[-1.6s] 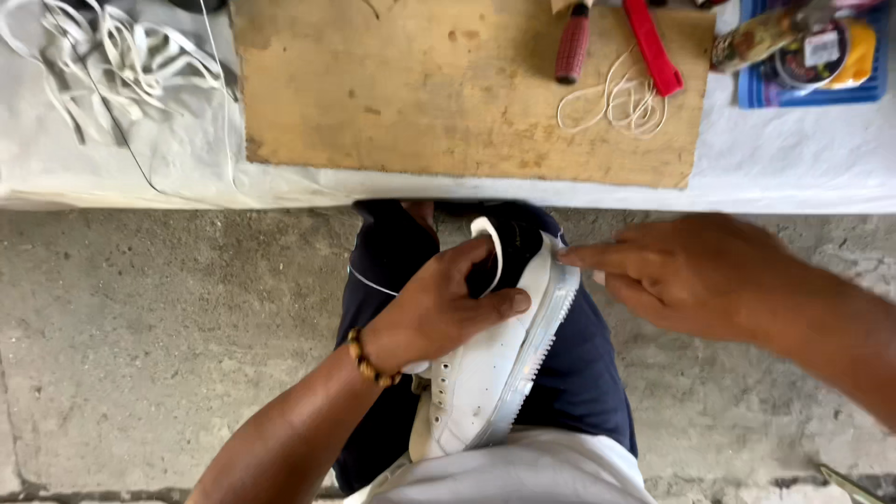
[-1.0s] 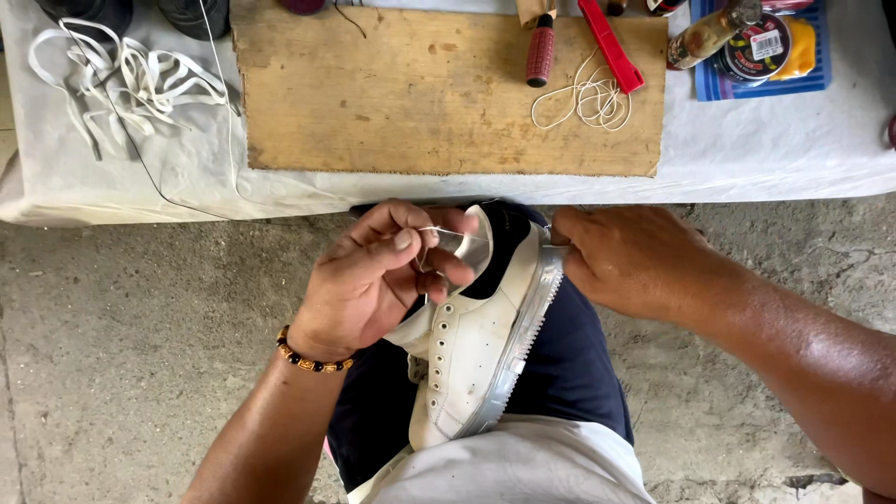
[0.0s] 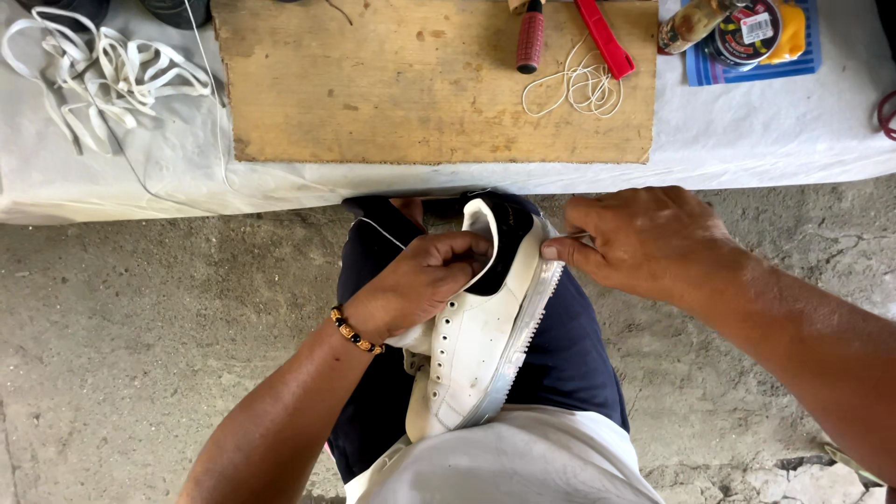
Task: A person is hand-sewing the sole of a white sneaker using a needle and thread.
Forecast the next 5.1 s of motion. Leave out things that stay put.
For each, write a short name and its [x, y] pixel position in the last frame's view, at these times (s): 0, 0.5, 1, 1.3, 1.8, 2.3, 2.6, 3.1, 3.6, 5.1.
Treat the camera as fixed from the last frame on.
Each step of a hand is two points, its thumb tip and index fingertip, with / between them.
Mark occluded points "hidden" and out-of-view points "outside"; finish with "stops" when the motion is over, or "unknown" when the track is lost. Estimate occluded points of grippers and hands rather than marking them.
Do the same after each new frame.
white sneaker with black heel: [483, 322] [485, 324] [485, 323] [490, 316] [495, 315] [497, 316] [496, 312] [494, 314] [493, 315] [480, 346]
sewing awl with dark handle: [571, 238] [637, 305] [591, 251] [600, 252] [604, 245] [617, 254] [612, 240] [604, 243] [693, 300] [647, 278]
white sewing thread: [392, 235] [581, 234] [419, 228] [572, 235] [572, 238] [571, 238] [567, 232] [570, 233] [629, 227] [600, 276]
left hand: [479, 262]/[499, 249] [475, 256]/[488, 224] [375, 226]/[384, 203] [484, 245]/[470, 227] [519, 271]/[482, 257] [521, 273]/[485, 260] [521, 274]/[485, 261] [517, 272]/[482, 261] [512, 265]/[479, 251] [601, 227]/[601, 230]
right hand: [546, 243]/[582, 245] [629, 223]/[621, 256] [549, 254]/[586, 252] [572, 256]/[585, 255] [622, 248]/[598, 233] [615, 256]/[592, 243] [611, 243]/[589, 228] [629, 250]/[604, 236] [693, 263]/[650, 254] [644, 252]/[643, 198]

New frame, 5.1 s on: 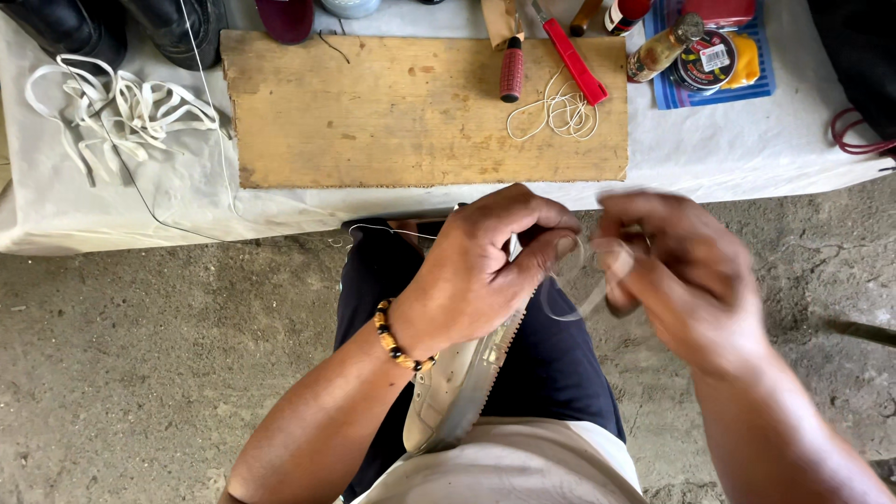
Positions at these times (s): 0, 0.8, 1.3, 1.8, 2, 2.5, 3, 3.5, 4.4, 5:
white sneaker with black heel: [466, 357] [470, 330] [475, 307] [464, 317] [469, 317] [464, 303] [468, 303] [478, 292] [466, 288] [460, 288]
sewing awl with dark handle: [616, 287] [587, 277] [625, 280] [605, 293] [619, 311] [536, 263] [526, 242] [570, 262] [547, 259] [539, 250]
white sewing thread: [574, 287] [541, 252] [562, 245] [542, 263] [548, 265] [507, 209] [521, 215] [538, 284] [527, 253] [522, 245]
left hand: [571, 242]/[572, 245] [485, 247]/[464, 241] [488, 268]/[453, 263] [461, 276]/[439, 276] [464, 277]/[445, 276] [423, 262]/[406, 283] [477, 270]/[449, 265] [463, 320]/[465, 295] [454, 298]/[444, 293] [460, 294]/[431, 306]
right hand: [612, 264]/[607, 215] [568, 277]/[572, 263] [602, 282]/[605, 291] [587, 287]/[585, 290] [602, 314]/[598, 306] [524, 223]/[503, 188] [513, 221]/[510, 232] [537, 265]/[534, 277] [540, 275]/[538, 245] [503, 256]/[526, 239]

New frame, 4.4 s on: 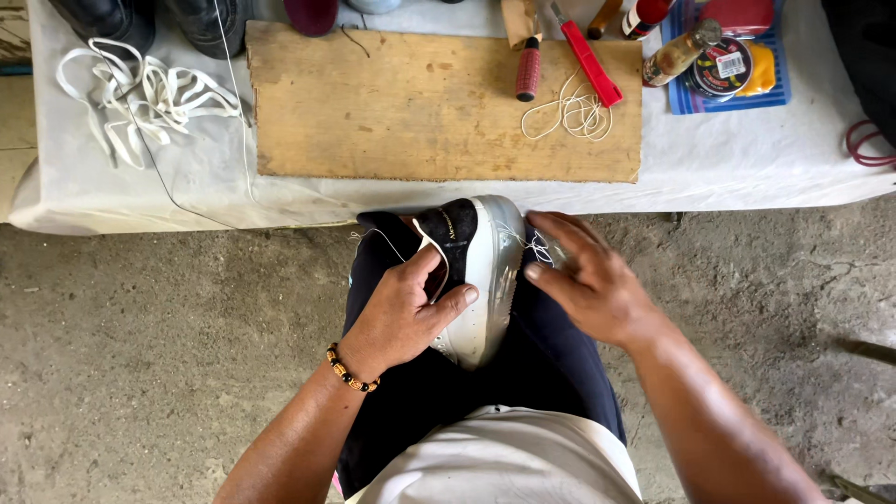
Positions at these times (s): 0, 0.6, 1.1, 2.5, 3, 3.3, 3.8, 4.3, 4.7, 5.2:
sewing awl with dark handle: [557, 255] [550, 245] [547, 244] [539, 254] [522, 221] [508, 213] [511, 229] [592, 220] [577, 221] [568, 222]
white sewing thread: [538, 248] [534, 238] [534, 239] [524, 244] [502, 231] [490, 227] [415, 245] [423, 256] [388, 250] [531, 221]
left hand: [464, 289]/[454, 284] [470, 285]/[441, 296] [403, 308]/[398, 350] [471, 271]/[440, 281] [468, 264]/[445, 272] [465, 258]/[439, 267] [437, 263]/[412, 262] [399, 269]/[414, 265] [468, 260]/[483, 252] [451, 251]/[460, 251]
right hand: [550, 270]/[549, 241] [514, 248]/[538, 233] [507, 251]/[553, 257] [570, 280]/[532, 246] [553, 250]/[517, 228] [536, 238]/[506, 225] [548, 245]/[514, 224] [520, 233]/[526, 220] [515, 241]/[530, 235] [499, 234]/[568, 226]

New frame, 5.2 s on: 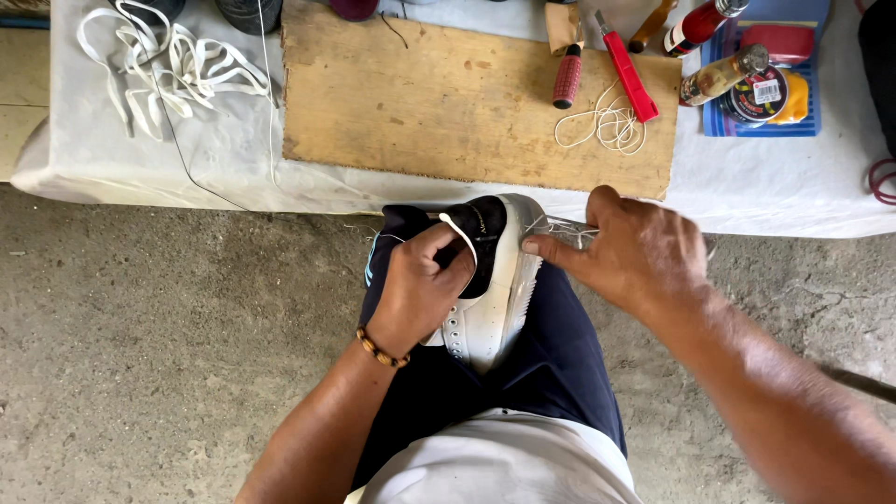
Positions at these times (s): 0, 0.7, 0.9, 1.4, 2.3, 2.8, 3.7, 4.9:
white sneaker with black heel: [490, 283] [488, 282] [488, 282] [487, 282] [472, 229] [472, 229] [490, 279] [491, 277]
sewing awl with dark handle: [595, 232] [559, 230] [565, 243] [588, 261] [772, 370] [590, 305] [561, 237] [571, 263]
white sewing thread: [557, 228] [540, 238] [539, 249] [547, 261] [672, 285] [596, 338] [543, 237] [549, 247]
left hand: [473, 251]/[481, 252] [399, 242]/[392, 244] [413, 242]/[404, 222] [434, 254]/[436, 246] [565, 260]/[569, 259] outside/[714, 493] [428, 269]/[418, 299] [484, 266]/[483, 259]
right hand: [525, 239]/[593, 236] [575, 234]/[560, 227] [566, 242]/[546, 234] [584, 266]/[565, 260] [729, 393]/[701, 342] [575, 275]/[542, 288] [511, 263]/[553, 254] [591, 283]/[567, 259]

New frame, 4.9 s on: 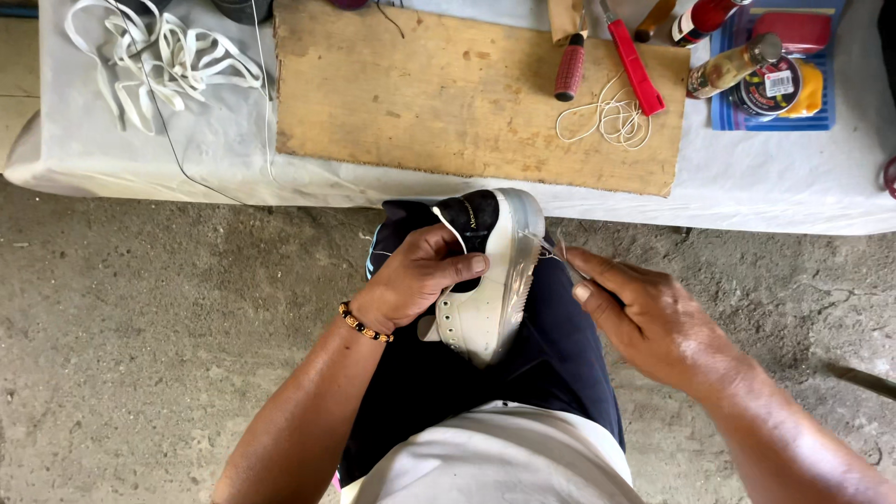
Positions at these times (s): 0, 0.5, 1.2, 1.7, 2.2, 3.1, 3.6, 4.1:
sewing awl with dark handle: [568, 263] [564, 265] [537, 240] [536, 241] [533, 237] [596, 233] [590, 288] [554, 240]
white sewing thread: [546, 246] [541, 259] [533, 250] [525, 240] [417, 249] [540, 228] [546, 289] [531, 239]
left hand: [480, 265]/[480, 257] [486, 264]/[463, 268] [485, 265]/[464, 270] [487, 263]/[464, 258] [394, 260]/[399, 253] [474, 252]/[485, 253] [433, 242]/[422, 252] [403, 232]/[396, 235]
right hand: [588, 284]/[564, 258] [578, 290]/[552, 252] [576, 258]/[537, 237] [564, 253]/[534, 233] [546, 245]/[557, 247] [531, 244]/[597, 243] [576, 254]/[569, 281] [571, 240]/[553, 238]

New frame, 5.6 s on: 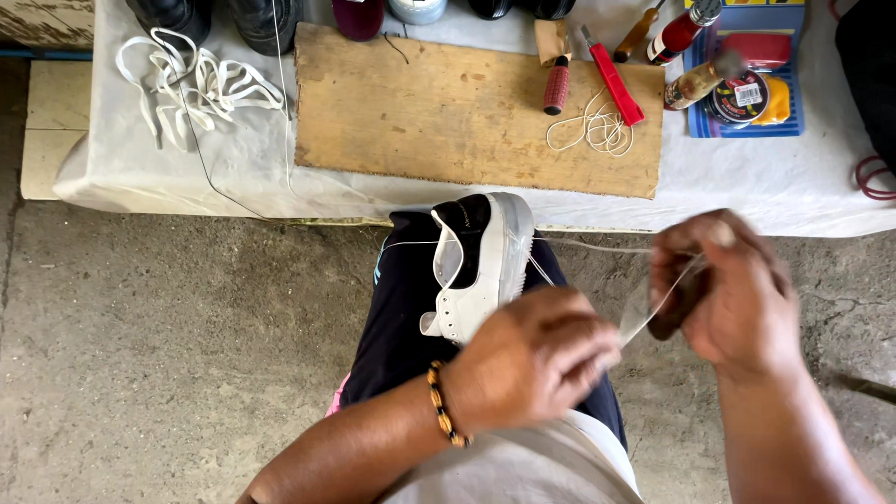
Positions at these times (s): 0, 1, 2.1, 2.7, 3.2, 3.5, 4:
sewing awl with dark handle: [675, 301] [566, 271] [544, 234] [555, 262] [557, 271] [555, 268] [536, 247]
white sewing thread: [647, 311] [542, 292] [528, 238] [538, 254] [531, 252] stops
left hand: [617, 350]/[609, 343] [572, 375]/[575, 371] [448, 266]/[437, 268] [460, 260]/[452, 246] [483, 265]/[482, 259] [481, 266]/[481, 256] [482, 264]/[489, 254]
right hand: [700, 236]/[666, 253] [552, 283]/[541, 276] [500, 253]/[543, 251] [571, 258]/[560, 248] [563, 281]/[544, 252] [570, 284]/[545, 255] [571, 269]/[539, 243]

